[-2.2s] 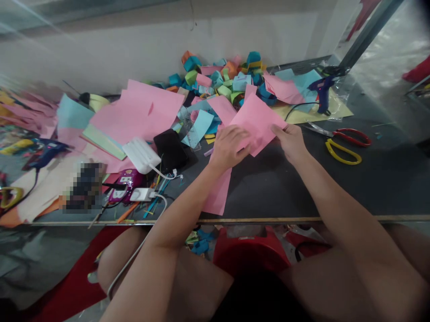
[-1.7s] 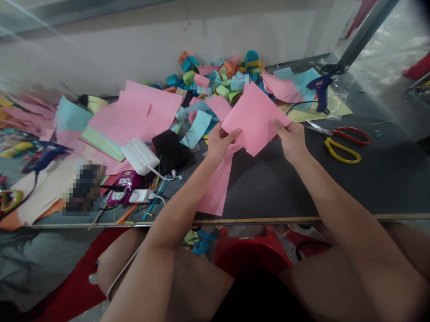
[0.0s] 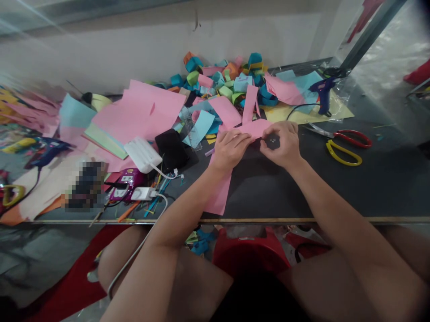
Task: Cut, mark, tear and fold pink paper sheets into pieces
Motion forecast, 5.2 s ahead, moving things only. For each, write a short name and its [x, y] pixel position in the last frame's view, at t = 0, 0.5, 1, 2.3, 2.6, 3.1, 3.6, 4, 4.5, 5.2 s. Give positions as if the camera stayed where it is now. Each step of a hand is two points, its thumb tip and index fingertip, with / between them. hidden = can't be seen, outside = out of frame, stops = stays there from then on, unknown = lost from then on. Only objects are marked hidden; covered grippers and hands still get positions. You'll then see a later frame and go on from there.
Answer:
right hand: [262, 139]/[261, 135] [262, 142]/[263, 141] [271, 137]/[271, 133] [261, 143]/[260, 144] [271, 138]/[271, 137] [269, 137]/[270, 136] [269, 138]/[268, 137] [269, 138]/[269, 137] [275, 135]/[274, 132] [265, 131]/[265, 132]

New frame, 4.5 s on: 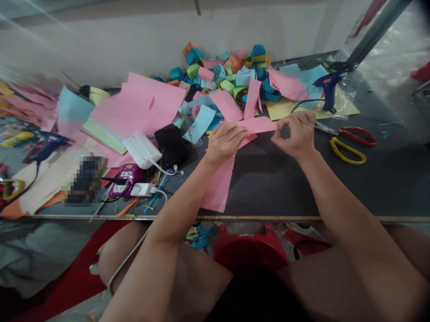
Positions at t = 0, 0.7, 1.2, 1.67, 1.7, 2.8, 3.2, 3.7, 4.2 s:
folded pink paper sheet: [255, 125] [254, 117] [251, 116] [253, 126] [253, 126] [255, 129] [255, 127] [254, 132] [255, 136]
left hand: [245, 135]/[248, 133] [249, 136]/[251, 134] [254, 143]/[259, 134] [253, 139]/[254, 138] [254, 139]/[254, 138] [251, 139]/[253, 138] [250, 137]/[252, 137] [257, 151]/[261, 142] [248, 128]/[238, 130]
right hand: [278, 132]/[277, 129] [267, 126]/[267, 128] [264, 130]/[254, 119] [258, 137]/[258, 119] [258, 137]/[257, 121] [270, 136]/[270, 134] [281, 131]/[281, 128] [257, 148]/[248, 135] [262, 131]/[252, 124]

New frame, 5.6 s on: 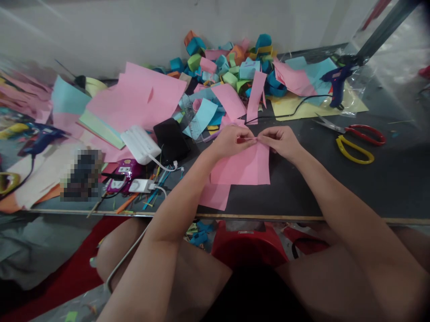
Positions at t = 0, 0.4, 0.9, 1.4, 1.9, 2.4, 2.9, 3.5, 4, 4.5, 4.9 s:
folded pink paper sheet: [243, 165] [243, 162] [245, 163] [246, 159] [247, 158] [246, 156] [250, 142] [254, 134] [255, 125] stops
narrow pink paper strip: hidden hidden hidden [269, 157] [272, 157] [267, 149] [274, 131] [280, 123] [286, 120] stops
left hand: [257, 140]/[250, 145] [256, 135]/[252, 138] [256, 135]/[253, 138] [251, 127]/[238, 140] [252, 126]/[239, 139] [246, 124]/[236, 137] [237, 121]/[227, 121] [246, 126]/[230, 131] [237, 117]/[229, 129] [233, 111]/[228, 128] [235, 114]/[228, 131]
right hand: [254, 139]/[257, 142] [255, 136]/[258, 140] [255, 135]/[258, 139] [257, 125]/[267, 140] [260, 123]/[272, 140] [265, 118]/[266, 138] [272, 116]/[271, 129] [281, 112]/[275, 125] [291, 109]/[280, 122] [290, 106]/[284, 120] [289, 107]/[286, 123]

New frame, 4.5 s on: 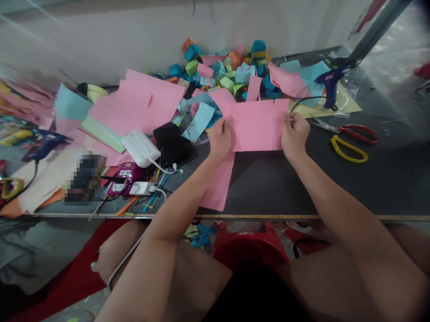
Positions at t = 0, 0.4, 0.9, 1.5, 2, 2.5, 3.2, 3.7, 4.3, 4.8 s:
folded pink paper sheet: [251, 126] [252, 128] [249, 126] [248, 127] [240, 117] [242, 127] [256, 122] [257, 121] [263, 127] [252, 116]
narrow pink paper strip: [279, 123] [278, 124] [274, 131] [274, 124] [276, 125] [260, 152] stops
left hand: [230, 114]/[226, 131] [231, 117]/[226, 134] [230, 115]/[226, 132] [228, 116]/[226, 132] [217, 109]/[220, 126] [239, 117]/[234, 123] [235, 114]/[234, 119] [234, 114]/[233, 122] [262, 155]/[254, 114] [223, 109]/[220, 110]
right hand: [284, 109]/[279, 122] [283, 109]/[282, 125] [276, 110]/[274, 129] [277, 110]/[279, 131] [273, 115]/[280, 131] [279, 108]/[260, 131] [274, 116]/[273, 130] [274, 114]/[272, 124] [262, 133]/[265, 127] [279, 112]/[279, 109]

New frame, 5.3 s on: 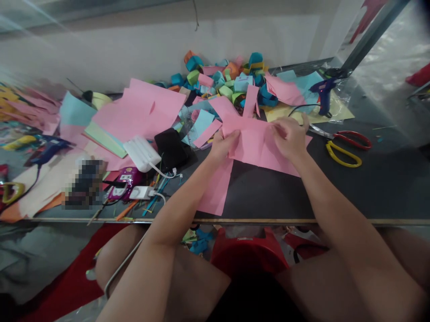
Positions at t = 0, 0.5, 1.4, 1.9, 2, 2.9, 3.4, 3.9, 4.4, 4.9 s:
folded pink paper sheet: [257, 143] [255, 158] [255, 159] [256, 122] [257, 120] [260, 144] [252, 157] [256, 166] [255, 166] [252, 160]
left hand: [240, 128]/[237, 132] [254, 141]/[252, 136] [253, 139]/[250, 140] [216, 116]/[212, 111] [242, 128]/[242, 122] [235, 127]/[240, 138] [244, 134]/[241, 134] [251, 146]/[252, 139] [251, 144]/[253, 147] [247, 142]/[248, 145]
right hand: [270, 124]/[268, 122] [253, 137]/[252, 141] [255, 134]/[255, 139] [277, 117]/[276, 121] [274, 119]/[274, 117] [267, 130]/[268, 133] [260, 135]/[262, 137] [257, 145]/[257, 141] [258, 147]/[259, 135] [270, 143]/[273, 132]

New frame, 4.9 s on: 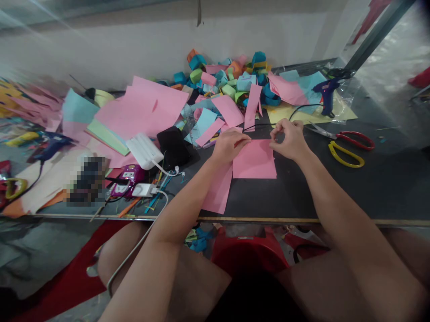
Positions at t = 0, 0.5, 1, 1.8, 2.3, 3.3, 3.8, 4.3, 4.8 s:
folded pink paper sheet: [255, 159] [256, 148] [265, 147] [258, 148] [257, 161] stops
left hand: [250, 141]/[250, 144] [244, 131]/[242, 132] [264, 161]/[261, 126] [244, 131]/[238, 118] [250, 140]/[253, 143] [254, 137]/[253, 139] [255, 137]/[253, 140] [255, 137]/[252, 139] [254, 135]/[250, 137]
right hand: [273, 143]/[276, 132] [272, 131]/[275, 125] [258, 137]/[267, 135] [257, 136]/[269, 144] [255, 140]/[254, 144] [255, 136]/[257, 141] stops

